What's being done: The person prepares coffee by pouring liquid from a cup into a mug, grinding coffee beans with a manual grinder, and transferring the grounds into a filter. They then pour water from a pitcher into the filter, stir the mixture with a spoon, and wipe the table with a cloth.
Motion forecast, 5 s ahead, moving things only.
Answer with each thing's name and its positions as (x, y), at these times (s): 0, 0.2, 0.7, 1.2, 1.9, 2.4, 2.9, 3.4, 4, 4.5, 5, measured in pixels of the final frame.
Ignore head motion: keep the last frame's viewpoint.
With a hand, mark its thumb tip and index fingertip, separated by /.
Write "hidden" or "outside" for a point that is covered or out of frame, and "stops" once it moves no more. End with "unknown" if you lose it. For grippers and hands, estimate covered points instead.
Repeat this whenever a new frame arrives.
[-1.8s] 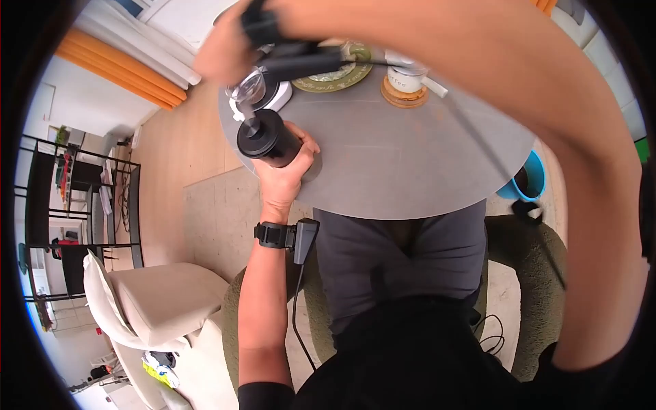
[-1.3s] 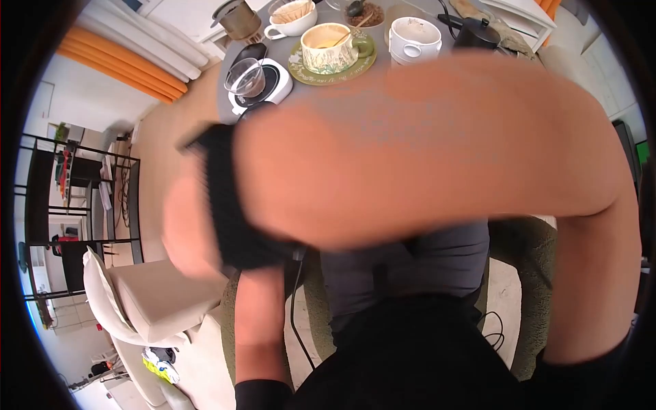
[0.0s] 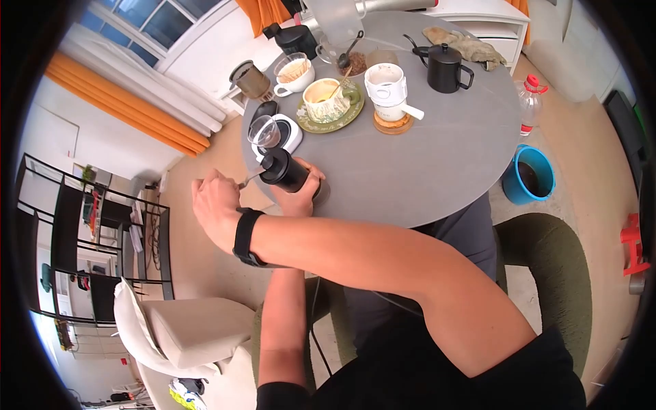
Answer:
black manual coffee grinder: (285, 171) (285, 171) (279, 155) (277, 151) (280, 156) stops
black handheld milk frother: (421, 51) (421, 51) (421, 51) (421, 51) (421, 51) (421, 51) (421, 51) (421, 51) (438, 41) outside (449, 7)
left hand: (316, 171)/(307, 167) (317, 170)/(308, 167) (309, 157)/(300, 152) (309, 151)/(298, 147) (309, 205)/(305, 199) (360, 184)/(351, 205) (352, 189)/(344, 212) (355, 173)/(347, 191) (390, 107)/(338, 63) (396, 99)/(372, 62) (396, 102)/(375, 60)
right hand: (225, 212)/(215, 195) (227, 209)/(218, 190) (359, 210)/(374, 192) (459, 149)/(462, 149) (446, 149)/(452, 156) (438, 154)/(453, 168) (436, 157)/(451, 170) (486, 25)/(491, 36) (441, 51)/(449, 48) outside (447, 37)/(451, 5)

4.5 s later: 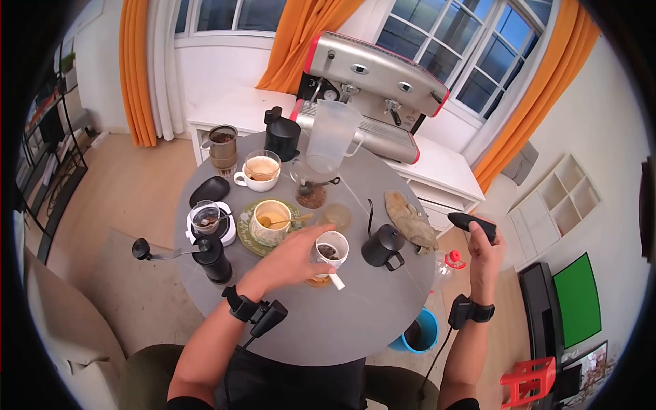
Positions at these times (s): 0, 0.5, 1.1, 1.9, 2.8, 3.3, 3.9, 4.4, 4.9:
black handheld milk frother: (472, 224) (422, 274) (398, 264) (397, 266) (394, 265) (395, 265) (406, 276) stops
left hand: (332, 273)/(332, 227) (331, 276)/(337, 235) (332, 276)/(334, 236) (337, 277)/(339, 235) (337, 275)/(341, 236) (338, 276)/(342, 238) (336, 277)/(340, 240) (338, 275)/(342, 237) (340, 274)/(345, 238)
right hand: (472, 224)/(472, 218) (404, 279)/(426, 256) (376, 270)/(397, 253) (377, 272)/(398, 256) (377, 269)/(397, 254) (375, 271)/(396, 254) (386, 281)/(405, 263) stops

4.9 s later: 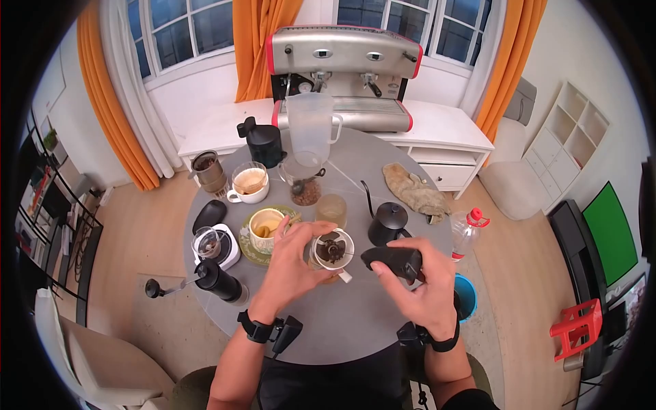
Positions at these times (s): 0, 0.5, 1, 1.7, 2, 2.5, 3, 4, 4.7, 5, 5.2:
black handheld milk frother: (393, 260) (410, 276) (408, 283) (396, 276) (389, 270) (395, 284) (405, 278) (402, 296) (448, 279) (473, 218) (453, 199)
white coffee filter dripper: (332, 249) (328, 245) (330, 245) (333, 248) (334, 249) (333, 249) (334, 249) (333, 246) (329, 241) (323, 234) (325, 240)
left hand: (338, 269)/(332, 231) (337, 266)/(322, 226) (339, 267)/(326, 227) (340, 270)/(333, 230) (340, 270)/(334, 231) (338, 269)/(332, 229) (339, 269)/(335, 231) (338, 266)/(333, 228) (339, 263)/(323, 224) (337, 256)/(314, 221) (337, 259)/(315, 225)
right hand: (377, 268)/(395, 246) (394, 284)/(418, 259) (392, 293)/(419, 268) (375, 281)/(399, 260) (370, 279)/(393, 256) (379, 290)/(400, 265) (384, 285)/(409, 264) (379, 303)/(408, 278) (452, 282)/(460, 264) (487, 218)/(473, 221) (456, 203)/(453, 201)

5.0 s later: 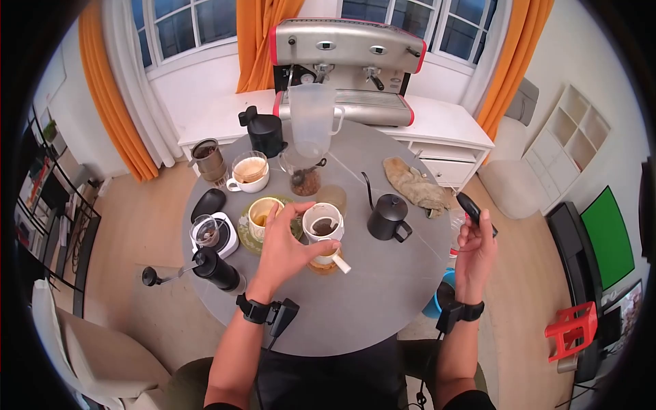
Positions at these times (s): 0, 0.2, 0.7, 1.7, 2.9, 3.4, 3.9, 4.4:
black handheld milk frother: (474, 211) (453, 192) (396, 182) (383, 193) stops
white coffee filter dripper: (323, 223) (325, 229) (324, 235) (326, 233) (326, 233) (327, 233) (325, 237) (325, 239)
left hand: (336, 245)/(314, 210) (336, 248)/(315, 214) (338, 260)/(316, 215) (292, 311)/(277, 326) stops
right hand: (487, 212)/(472, 215) (456, 196)/(453, 195) (392, 188)/(398, 182) (398, 269)/(399, 292) (389, 276)/(393, 296) (325, 261)/(334, 208) (325, 263)/(321, 215) (331, 262)/(316, 220)

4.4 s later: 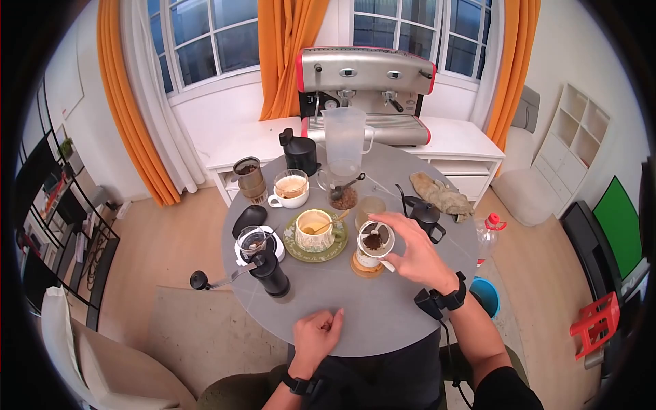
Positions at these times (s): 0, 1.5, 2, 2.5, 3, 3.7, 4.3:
white coffee filter dripper: (375, 239) (373, 232) (377, 224) (384, 215) (387, 211) (383, 220) (378, 223)
right hand: (384, 257)/(372, 217) (368, 250)/(378, 211) (373, 238)/(382, 205) (387, 214)/(387, 195) (392, 209)/(389, 193) (370, 224)/(389, 197) (368, 231)/(385, 199)

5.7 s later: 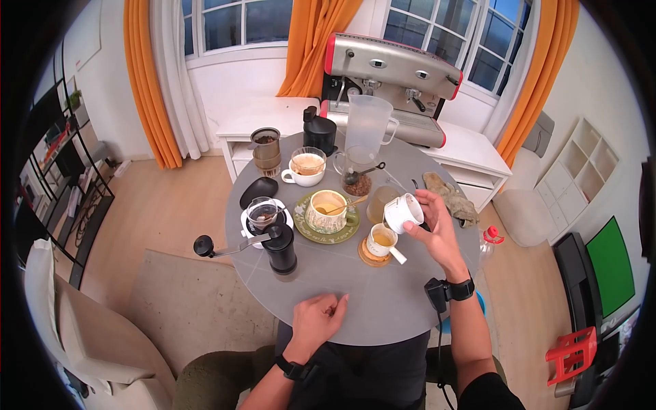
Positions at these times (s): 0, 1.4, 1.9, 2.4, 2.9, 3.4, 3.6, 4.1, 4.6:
white coffee filter dripper: (403, 212) (394, 230) (397, 224) (391, 225) (398, 222) (399, 219) (407, 196) (393, 186) (393, 187)
right hand: (403, 226)/(416, 193) (396, 250)/(406, 205) (393, 243)/(415, 199) (385, 239)/(415, 199) (391, 242)/(418, 199) (394, 233)/(417, 192) (405, 205)/(424, 171) (386, 195)/(408, 170) (404, 231)/(405, 237)

